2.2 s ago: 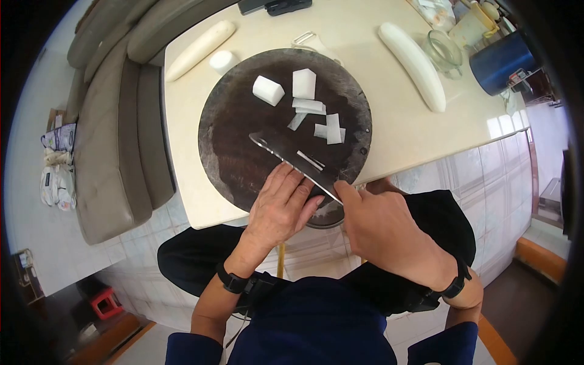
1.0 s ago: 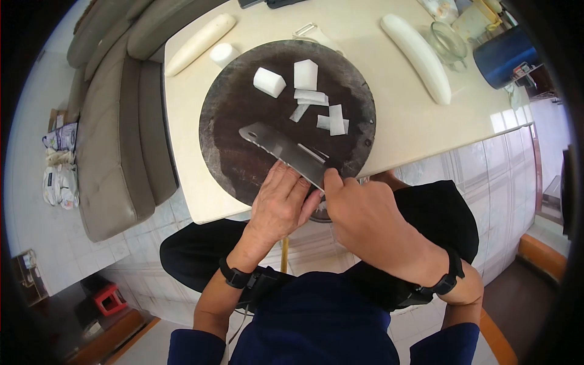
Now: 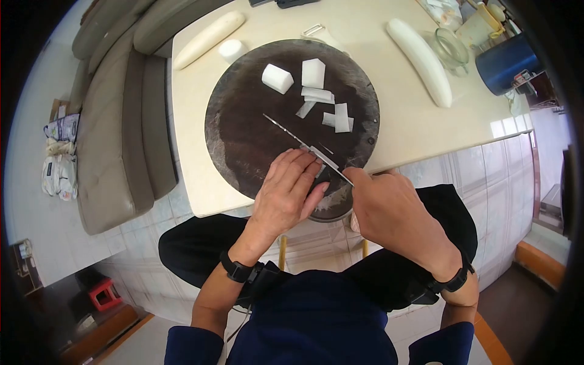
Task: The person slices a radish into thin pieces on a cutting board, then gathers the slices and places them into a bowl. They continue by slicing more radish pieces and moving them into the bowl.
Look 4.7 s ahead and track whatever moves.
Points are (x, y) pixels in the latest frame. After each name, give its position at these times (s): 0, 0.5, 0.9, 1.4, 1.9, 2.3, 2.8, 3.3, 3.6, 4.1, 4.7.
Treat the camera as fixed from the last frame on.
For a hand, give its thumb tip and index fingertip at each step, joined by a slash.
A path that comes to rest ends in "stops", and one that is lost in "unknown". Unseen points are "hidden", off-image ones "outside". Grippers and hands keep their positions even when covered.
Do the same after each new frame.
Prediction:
steel cleaver with black handle: (307, 148) (305, 138) (306, 155) (306, 146) (289, 157) (300, 166) (303, 150) (287, 160) (299, 160) (286, 158) (299, 167)
left hand: (323, 186)/(318, 164) (320, 186)/(318, 165) (320, 185)/(315, 167) (319, 184)/(315, 169) (311, 187)/(311, 176) (309, 189)/(311, 174) (310, 187)/(312, 173) (308, 188)/(310, 176) stops
right hand: (362, 197)/(362, 189) (356, 193)/(348, 172) (361, 205)/(360, 196) (361, 198)/(351, 178) (345, 206)/(345, 197) (358, 213)/(357, 204) (354, 201)/(355, 194) (342, 205)/(339, 196) (357, 211)/(350, 193) (336, 205)/(336, 198) (355, 212)/(357, 207)

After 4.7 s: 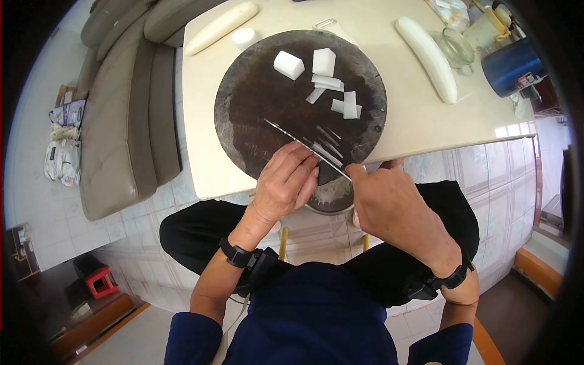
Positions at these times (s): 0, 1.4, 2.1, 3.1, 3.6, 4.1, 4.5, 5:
steel cleaver with black handle: (308, 148) (308, 143) (303, 141) (295, 152) (294, 142) (281, 153) (291, 154) (292, 140)
bunch of thin radish strips: (324, 151) (322, 151) (319, 151) (316, 152) stops
left hand: (313, 172)/(314, 159) (312, 172)/(315, 160) (309, 175)/(311, 164) stops
right hand: (362, 195)/(364, 190) (362, 190)/(362, 185) (354, 191)/(356, 184) (350, 196)/(351, 191) (347, 189)/(345, 178) (331, 195)/(332, 190) (345, 199)/(346, 194) (344, 189)/(339, 175)

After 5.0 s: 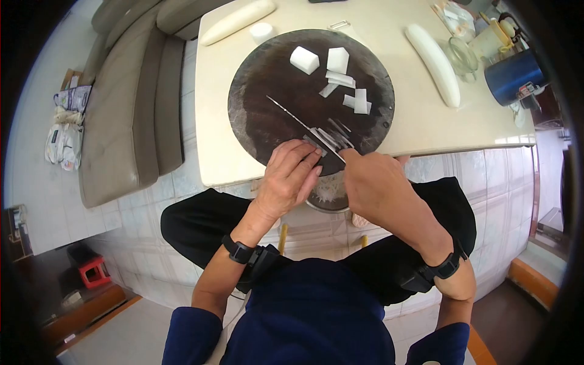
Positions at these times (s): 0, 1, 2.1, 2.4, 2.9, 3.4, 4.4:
steel cleaver with black handle: (307, 128) (306, 140) (302, 115) (307, 121) (311, 130) (319, 123) (305, 145)
left hand: (317, 169)/(318, 153) (315, 169)/(316, 156) (315, 170)/(316, 156) (305, 174)/(306, 162) (309, 165)/(310, 155) stops
right hand: (354, 177)/(349, 163) (355, 187)/(356, 182) (338, 169)/(342, 163) (353, 176)/(356, 170) (352, 183)/(356, 178) (357, 179)/(360, 173) (353, 191)/(355, 186)

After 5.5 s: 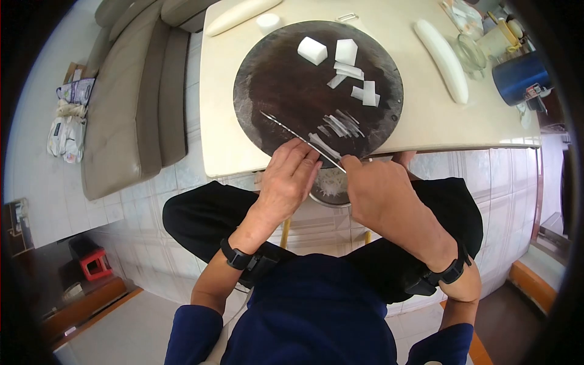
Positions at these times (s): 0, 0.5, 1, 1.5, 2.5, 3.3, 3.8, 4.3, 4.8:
steel cleaver with black handle: (304, 141) (304, 134) (305, 130) (296, 143) (308, 139) (330, 94) (313, 142) (393, 150) (363, 150)
bunch of thin radish strips: (333, 133) (332, 134) (331, 134) (330, 134) (335, 132) (327, 136) (327, 136) (327, 136) (318, 139)
left hand: (315, 167)/(315, 152) (314, 167)/(316, 152) (314, 169)/(315, 155) (311, 171)/(313, 156) (311, 168)/(315, 154) (283, 141)/(286, 126) (272, 133)/(301, 120) (264, 159)/(281, 146) (280, 163)/(292, 161)
right hand: (357, 186)/(359, 180) (358, 180)/(358, 175) (351, 178)/(353, 174) (347, 184)/(348, 181) (359, 184)/(362, 180) (366, 141)/(368, 140) (338, 184)/(334, 189) (409, 191)/(401, 196) (390, 194)/(382, 189)

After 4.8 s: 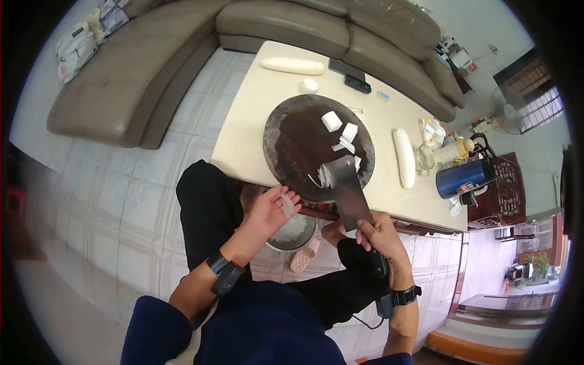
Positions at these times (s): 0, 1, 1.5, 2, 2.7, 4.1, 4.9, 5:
steel cleaver with black handle: (349, 192) (329, 228) (411, 222) (419, 221) (440, 162) (408, 156) (415, 161) (415, 162)
bunch of thin radish strips: (323, 176) (291, 212) (286, 228) (277, 224) hidden hidden hidden hidden
thin rectangular radish slice: (357, 163) (357, 163) (357, 163) (357, 163) (357, 163) (317, 177) stops
left hand: (279, 186)/(285, 189) (292, 204)/(291, 196) (289, 221)/(291, 220) (281, 221)/(281, 218) (353, 178)/(353, 175) (316, 168)/(320, 165) (351, 162)/(353, 162) (351, 163)/(352, 163)
right hand: (360, 222)/(354, 220) (333, 262)/(328, 267) (403, 253)/(397, 247) (411, 249)/(408, 243) (433, 188)/(426, 188) (409, 168)/(407, 170) (416, 173)/(415, 175) (417, 173)/(415, 175)

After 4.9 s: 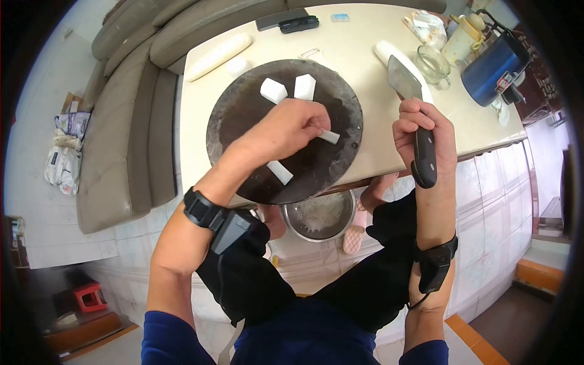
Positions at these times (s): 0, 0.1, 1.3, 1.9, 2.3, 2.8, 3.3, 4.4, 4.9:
steel cleaver with black handle: (404, 79) (405, 79) (390, 80) (395, 82) (394, 83) (397, 87) (406, 90) (396, 91) (398, 92)
thin rectangular radish slice: (328, 136) (321, 142) (291, 165) stops
thin rectangular radish slice: (307, 104) (307, 104) (307, 104) (307, 104) (307, 104) (315, 108) (311, 107) (315, 149) (316, 148)
left hand: (315, 130)/(317, 128) (311, 133)/(314, 133) (294, 121)/(297, 115) (292, 146)/(300, 145) (290, 150)/(297, 146) (307, 113)/(311, 102) (301, 100)/(308, 91) (317, 139)/(326, 132) (307, 148)/(319, 142)
right hand: (418, 97)/(415, 101) (418, 97)/(416, 101) (406, 98)/(404, 103) (411, 100)/(410, 105) (409, 100)/(408, 105) (412, 103)/(410, 107) (418, 107)/(416, 110) (411, 107)/(408, 111) (412, 108)/(411, 110)

